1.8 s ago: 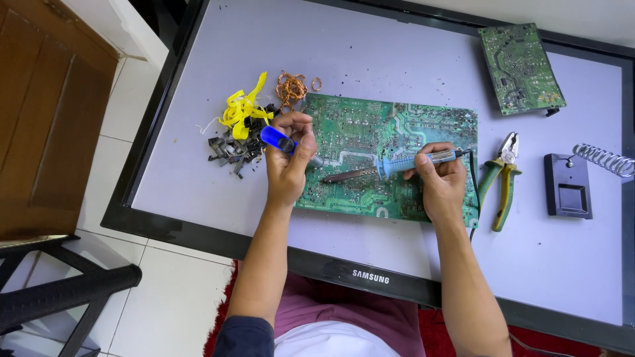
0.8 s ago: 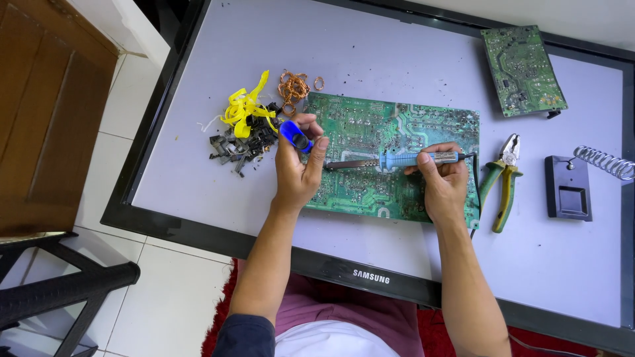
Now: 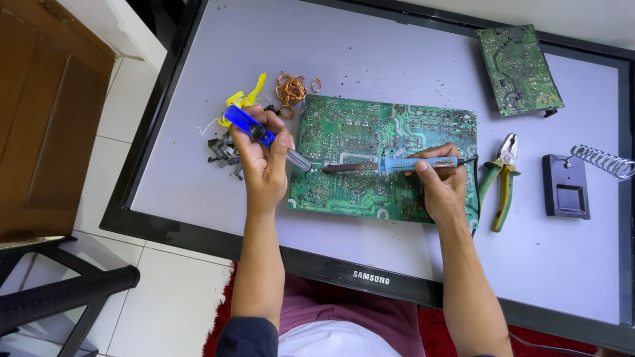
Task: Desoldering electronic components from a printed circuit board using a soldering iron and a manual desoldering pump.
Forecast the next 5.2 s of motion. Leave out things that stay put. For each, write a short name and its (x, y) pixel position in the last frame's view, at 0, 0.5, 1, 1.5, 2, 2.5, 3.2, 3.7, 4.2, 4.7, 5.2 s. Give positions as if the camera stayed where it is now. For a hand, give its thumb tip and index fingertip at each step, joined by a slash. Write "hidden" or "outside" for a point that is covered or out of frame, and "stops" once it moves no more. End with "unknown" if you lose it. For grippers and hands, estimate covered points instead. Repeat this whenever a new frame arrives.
blue and gray desoldering pump: (268, 138) (279, 141) (289, 142) (281, 152) (298, 149) (274, 148) (268, 145) (288, 147) (301, 150) (277, 156) (309, 143)
left hand: (282, 132)/(258, 111) (297, 137)/(278, 122) (307, 138)/(290, 126) (262, 143)/(281, 141) (307, 148)/(327, 147) (291, 142)/(273, 118) (280, 139)/(261, 116) (307, 144)/(291, 121) (322, 150)/(316, 135) (243, 159)/(290, 171) (321, 146)/(340, 136)

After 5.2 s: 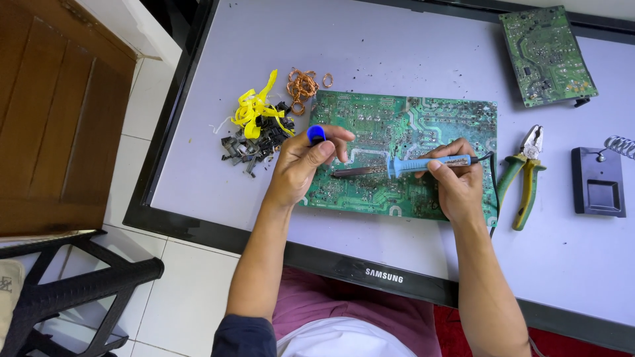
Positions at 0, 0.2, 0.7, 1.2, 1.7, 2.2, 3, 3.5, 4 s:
blue and gray desoldering pump: (319, 142) (311, 143) (285, 150) (293, 155) (299, 157) (289, 152) (313, 159) (298, 150) (304, 122)
left hand: (331, 145)/(351, 135) (327, 145)/(342, 130) (304, 148)/(293, 133) (311, 153)/(302, 142) (319, 157)/(314, 148) (302, 147)/(302, 142) (312, 154)/(343, 164) (309, 141)/(325, 131) (324, 117)/(319, 105)

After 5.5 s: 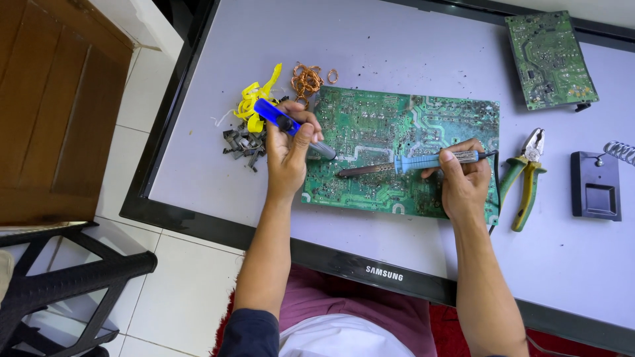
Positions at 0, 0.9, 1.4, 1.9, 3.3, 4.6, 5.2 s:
blue and gray desoldering pump: (295, 129) (297, 129) (298, 130) (297, 130) (297, 131) (322, 127) (294, 123)
left hand: (310, 124)/(302, 110) (313, 125)/(306, 112) (314, 126)/(306, 112) (313, 126)/(305, 112) (313, 127)/(306, 115) (331, 122)/(349, 115) (310, 118)/(300, 100)

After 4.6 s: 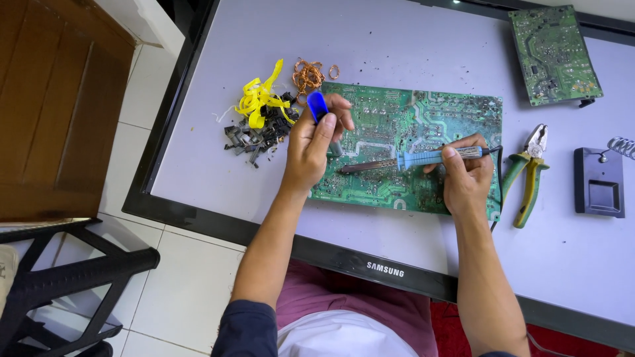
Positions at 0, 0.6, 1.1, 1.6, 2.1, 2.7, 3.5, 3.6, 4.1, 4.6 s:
light blue soldering iron: (413, 160) (411, 159) (390, 131) (406, 140) (416, 150) (426, 152) (414, 163) (413, 162) (405, 164) (391, 160)
blue and gray desoldering pump: (324, 122) (296, 118) (295, 119) (290, 137) (296, 146) (335, 150) (313, 121) (313, 122) (314, 121) (302, 126)
left hand: (333, 117)/(351, 110) (312, 113)/(302, 95) (307, 113)/(299, 98) (307, 133)/(298, 116) (313, 146)/(304, 129) (352, 153)/(352, 144) (329, 117)/(323, 111) (332, 118)/(326, 112) (334, 119)/(328, 112) (321, 121)/(316, 112)
right hand: (447, 149)/(450, 150) (441, 148)/(446, 150) (405, 105)/(415, 104) (438, 109)/(440, 115) (457, 127)/(458, 138) (463, 134)/(466, 138) (443, 151)/(453, 151) (443, 151)/(453, 151) (419, 161)/(439, 152) (399, 158)/(412, 145)

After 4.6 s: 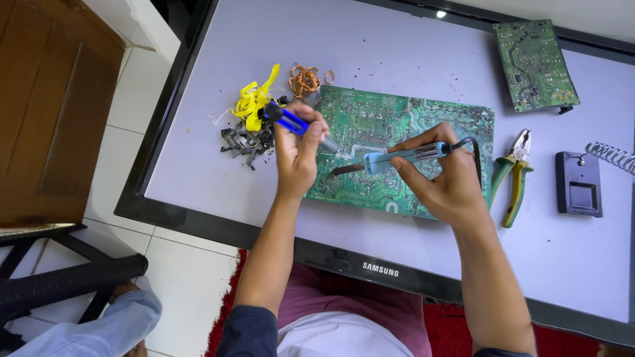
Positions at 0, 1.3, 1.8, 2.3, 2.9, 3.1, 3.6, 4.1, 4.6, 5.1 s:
light blue soldering iron: (387, 161) (401, 162) (403, 164) (422, 162) (471, 152) (495, 157) (491, 168) (472, 177) (522, 151) (524, 141)
blue and gray desoldering pump: (300, 128) (307, 150) (304, 145) (303, 149) (299, 144) (299, 146) (297, 122) (297, 134) (302, 132) (370, 127)
left hand: (319, 123)/(313, 114) (311, 148)/(335, 149) (308, 141)/(326, 126) (321, 147)/(312, 129) (316, 141)/(310, 132) (318, 137)/(306, 125) (302, 135)/(294, 121) (303, 148)/(297, 136) (314, 130)/(324, 120) (366, 127)/(387, 137)
right hand: (394, 159)/(407, 146) (417, 159)/(432, 153) (424, 160)/(441, 154) (451, 150)/(460, 152) (508, 142)/(515, 146) (534, 148)/(533, 151) (526, 166)/(521, 168) (505, 179)/(501, 182) (573, 147)/(549, 156) (592, 104)/(566, 122)

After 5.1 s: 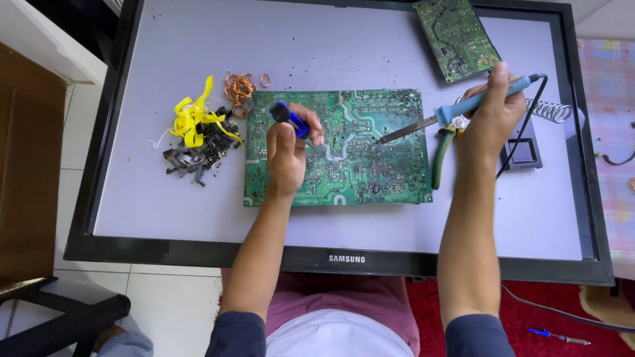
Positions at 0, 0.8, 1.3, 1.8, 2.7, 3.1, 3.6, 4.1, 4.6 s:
light blue soldering iron: (453, 111) (432, 130) (433, 128) (435, 130) (444, 134) (444, 133) (440, 129) stops
blue and gray desoldering pump: (295, 124) (321, 133) (325, 122) (340, 115) (353, 120) (343, 119) (336, 130) (338, 121) (332, 115)
left hand: (287, 125)/(317, 131) (309, 116)/(336, 152) (328, 119)/(354, 136) (348, 116)/(364, 111) (374, 121)/(371, 109) (364, 122)/(365, 117) (345, 125)/(348, 153) (355, 121)/(372, 110) (345, 110)/(360, 107)
right hand: (502, 66)/(486, 86) (460, 97)/(458, 112) (460, 97)/(458, 113) (464, 98)/(471, 100) (483, 102)/(488, 106) (489, 101)/(485, 107) (489, 100)/(479, 110) (485, 100)/(480, 107) (479, 101)/(483, 101)

